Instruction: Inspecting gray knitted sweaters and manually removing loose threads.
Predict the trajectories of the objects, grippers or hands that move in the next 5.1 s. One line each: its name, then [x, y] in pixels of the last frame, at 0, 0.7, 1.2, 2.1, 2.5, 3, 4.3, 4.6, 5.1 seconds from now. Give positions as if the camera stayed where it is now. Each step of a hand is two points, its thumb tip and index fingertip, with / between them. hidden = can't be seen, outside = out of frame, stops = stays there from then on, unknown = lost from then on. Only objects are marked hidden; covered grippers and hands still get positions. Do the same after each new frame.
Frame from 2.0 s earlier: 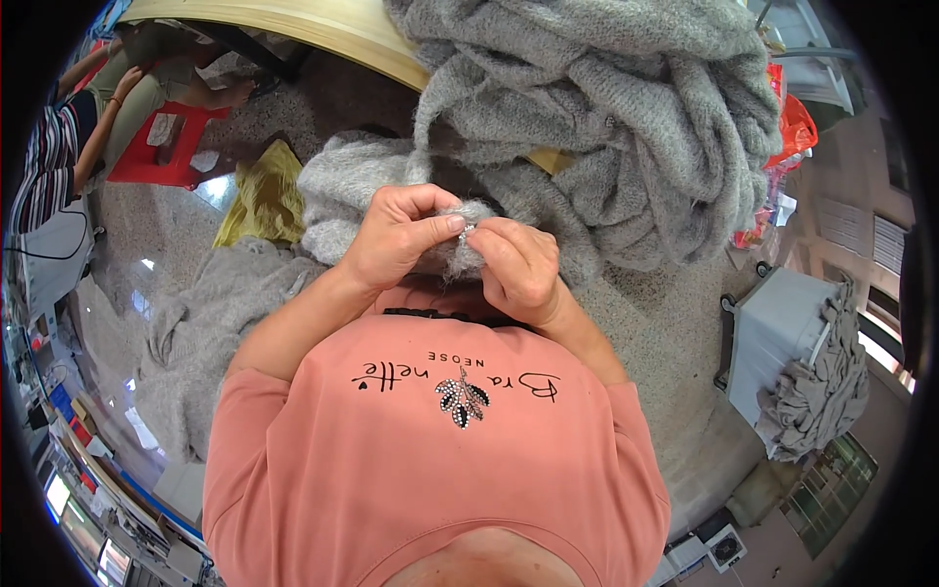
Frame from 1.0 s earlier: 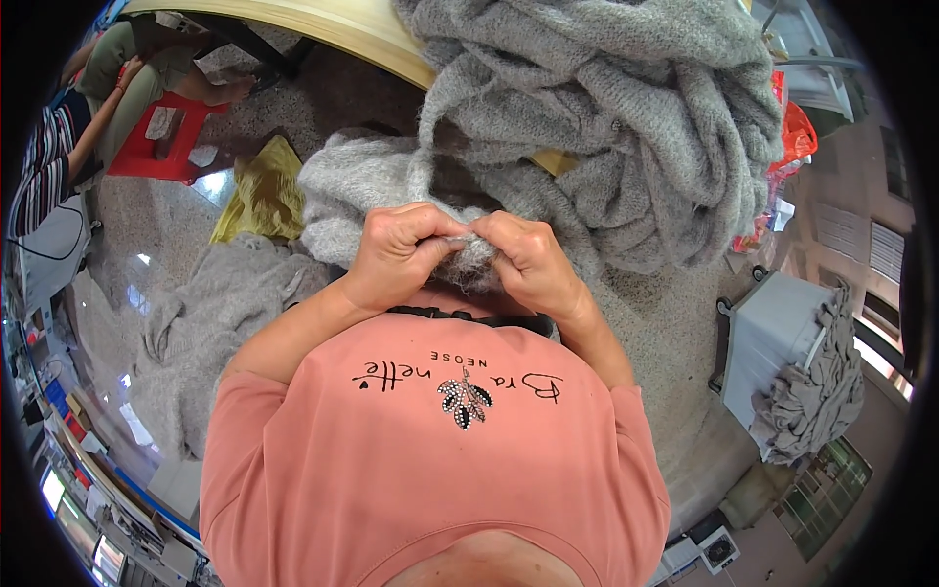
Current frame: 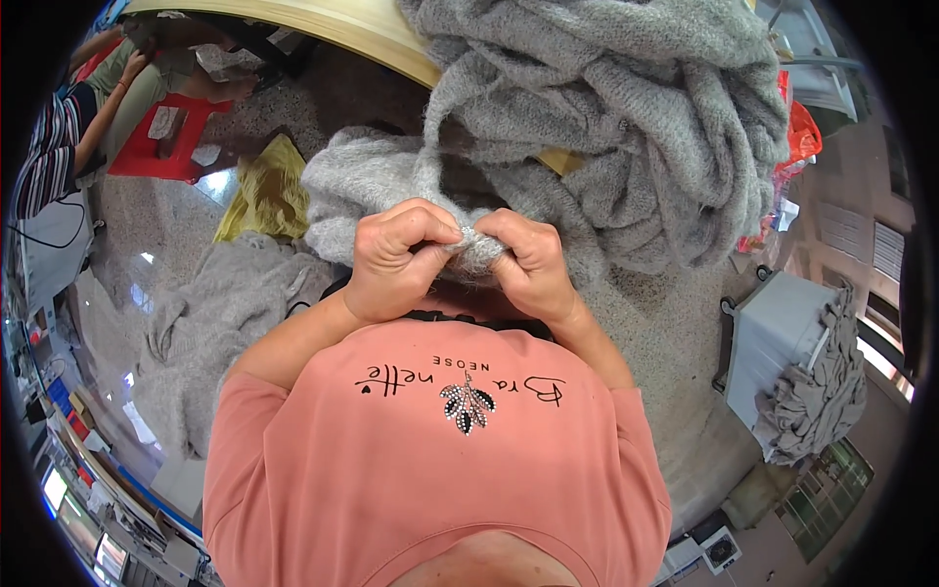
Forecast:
gray knitted sweater: [377, 181] [380, 181] [382, 184] [410, 240] [91, 326] [239, 348] hidden hidden hidden
gray knitted sweater: hidden hidden hidden hidden hidden outside [494, 55] [519, 69] [570, 60]
left hand: [454, 243]/[451, 239] [456, 245]/[448, 242] [458, 246]/[461, 245] [357, 222]/[362, 209] unknown
right hand: [494, 251]/[479, 234] [487, 255]/[475, 242] [498, 256]/[492, 240] [490, 285]/[476, 260] [472, 245]/[463, 242] [505, 227]/[499, 225] [573, 202]/[570, 158] [618, 182]/[615, 154] [619, 239]/[689, 210]

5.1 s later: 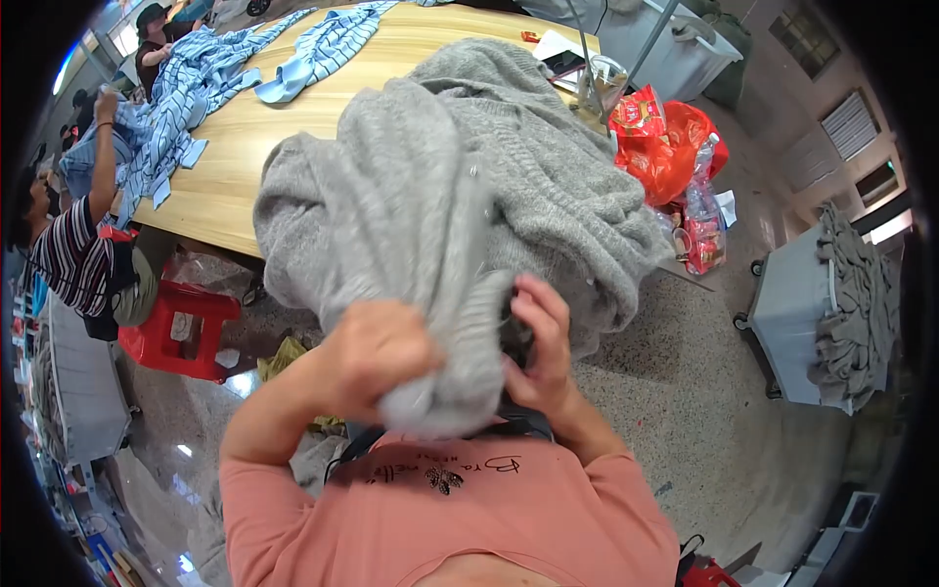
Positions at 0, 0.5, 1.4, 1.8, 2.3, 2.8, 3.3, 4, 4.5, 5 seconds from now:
gray knitted sweater: [411, 249] [337, 363] [408, 383] [395, 389] [400, 389] [357, 385] [360, 382] [438, 373] [451, 379] [455, 381]
left hand: [420, 391]/[433, 365] [144, 513]/[85, 476] [397, 392]/[400, 370] [356, 412]/[363, 414] [405, 375]/[420, 379] [453, 374]/[448, 377] [442, 380]/[446, 379] [432, 400]/[433, 395] [348, 334]/[353, 323] [394, 359]/[402, 343]
right hand: [497, 347]/[516, 303] [497, 440]/[477, 414] [451, 391]/[442, 371] [491, 375]/[500, 371] [451, 376]/[443, 359] [461, 370]/[455, 366] [454, 372]/[451, 373] [446, 398]/[452, 397] [552, 380]/[565, 357] [560, 399]/[553, 380]

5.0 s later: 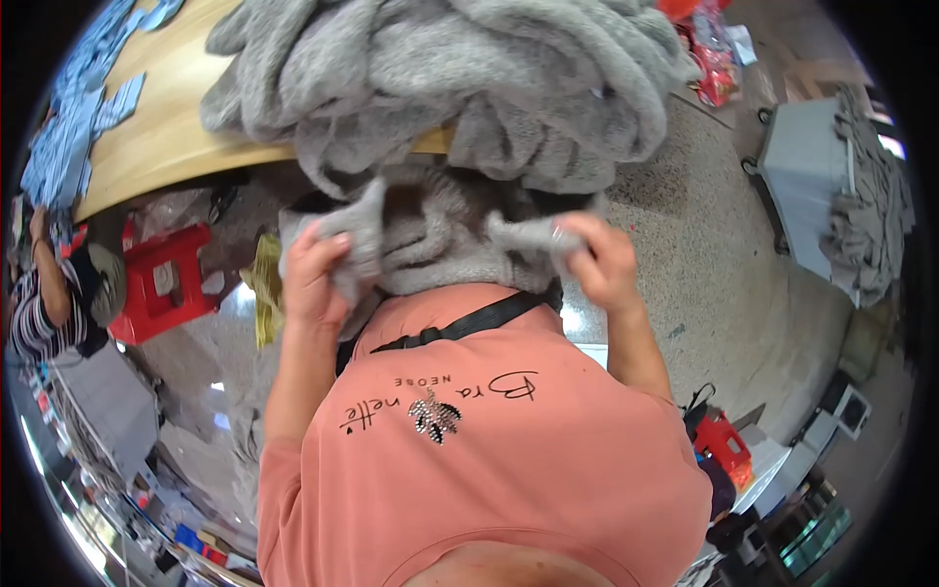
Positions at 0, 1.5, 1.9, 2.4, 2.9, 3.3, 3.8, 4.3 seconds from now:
gray knitted sweater: [433, 242] [324, 249] [319, 256] [326, 255] [351, 241] [320, 249] [320, 258] [316, 261]
left hand: [346, 237]/[352, 213] [377, 260]/[380, 249] [374, 271]/[376, 250] [389, 279]/[387, 263] [371, 256]/[371, 251] [382, 257]/[381, 255] [405, 256]/[402, 253] [412, 255]/[410, 251]
right hand: [571, 251]/[559, 227] [423, 251]/[407, 243] [413, 248]/[411, 245] [428, 263]/[411, 252] [451, 222]/[439, 201] [396, 252]/[395, 247] [411, 254]/[415, 250] [404, 249]/[411, 247]

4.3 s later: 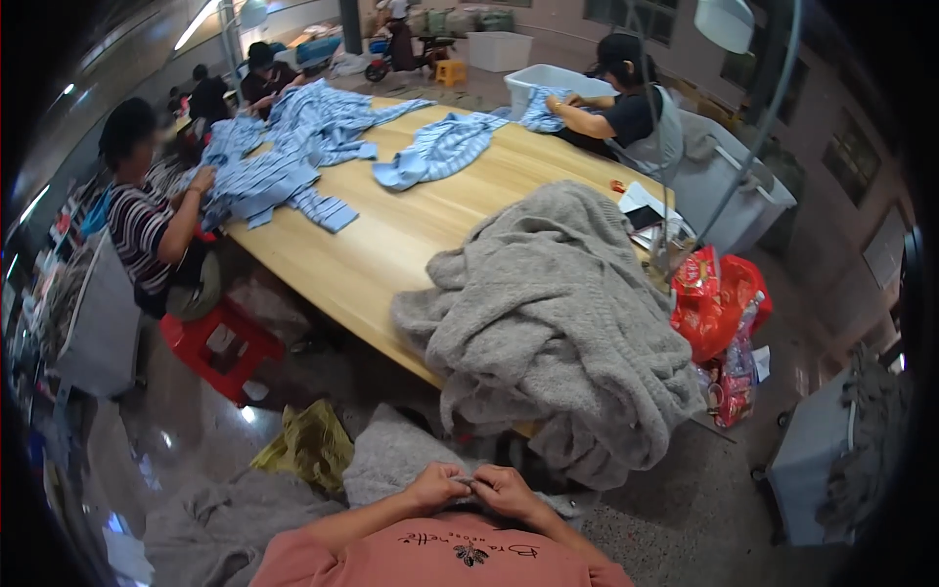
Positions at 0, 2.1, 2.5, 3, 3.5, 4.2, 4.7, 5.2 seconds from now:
gray knitted sweater: [403, 455] [448, 460] [427, 452] [418, 449] stops
left hand: [470, 489]/[470, 486] [449, 448]/[450, 448] [479, 461]/[478, 462] [476, 476]/[478, 475] [470, 474]/[472, 470] [460, 473]/[466, 471] stops
right hand: [471, 482]/[475, 483] [524, 494]/[520, 488] [503, 499]/[494, 494] [491, 485]/[489, 480] [487, 477]/[482, 466] [480, 483]/[478, 475] [485, 476]/[482, 470] [485, 479]/[486, 474]

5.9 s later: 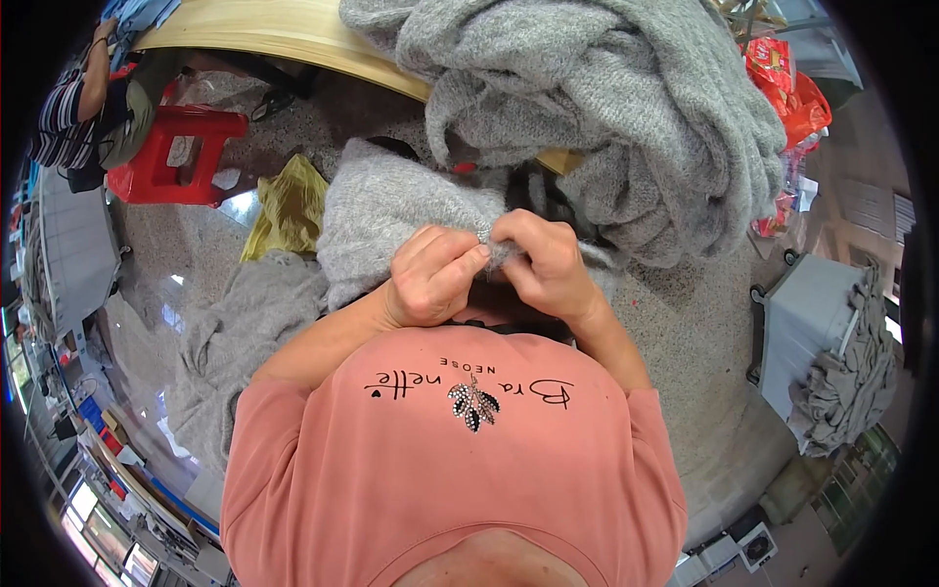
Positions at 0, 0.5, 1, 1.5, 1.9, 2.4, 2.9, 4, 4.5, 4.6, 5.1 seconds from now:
left hand: [472, 253]/[484, 249] [473, 251]/[482, 250] [467, 247]/[477, 240] [471, 247]/[478, 243] [476, 243]/[488, 230] [482, 260]/[482, 253] [483, 260]/[484, 252] [481, 254]/[484, 239] [480, 236]/[485, 236] [482, 238]/[484, 236] [486, 255]/[482, 252]
right hand: [511, 251]/[497, 232] [510, 260]/[501, 248] [511, 255]/[502, 241] [518, 252]/[512, 235] [519, 254]/[502, 240] [515, 265]/[496, 254] [505, 269]/[496, 262] [506, 262]/[496, 247] [505, 266]/[499, 254] [506, 265]/[502, 252] [512, 263]/[509, 248]

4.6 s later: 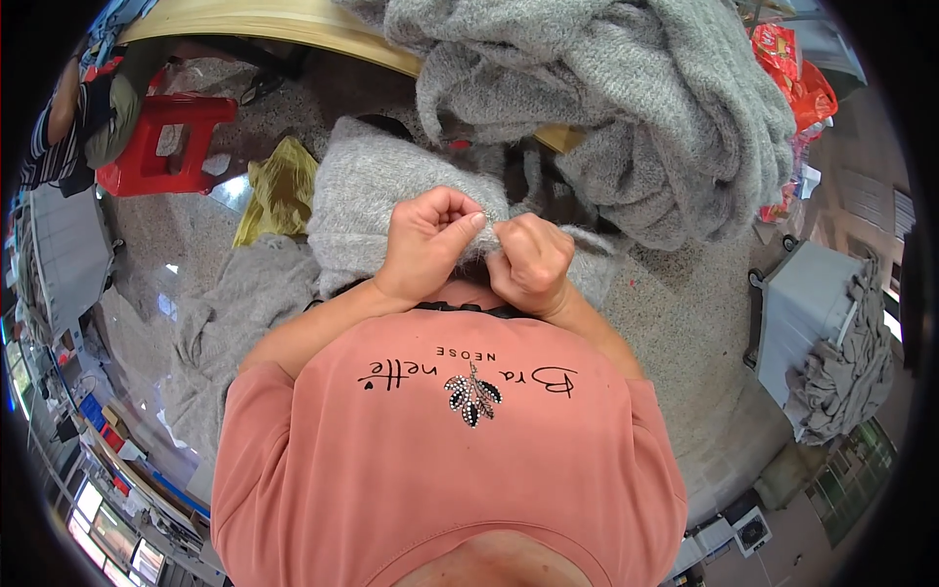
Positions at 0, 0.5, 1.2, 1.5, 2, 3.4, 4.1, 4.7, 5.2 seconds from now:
left hand: [477, 218]/[479, 216] [482, 237]/[478, 234] [473, 225]/[471, 239] [479, 225]/[478, 241] [480, 243]/[485, 231] [465, 215]/[471, 220] [470, 248]/[471, 239] [472, 260]/[469, 247] [465, 234]/[465, 228]
right hand: [502, 247]/[499, 233] [509, 244]/[506, 229] [513, 249]/[497, 233] [504, 252]/[495, 241] [508, 257]/[498, 243] [489, 227]/[483, 222] [486, 241]/[483, 237] [483, 250]/[485, 246] [494, 226]/[493, 224]

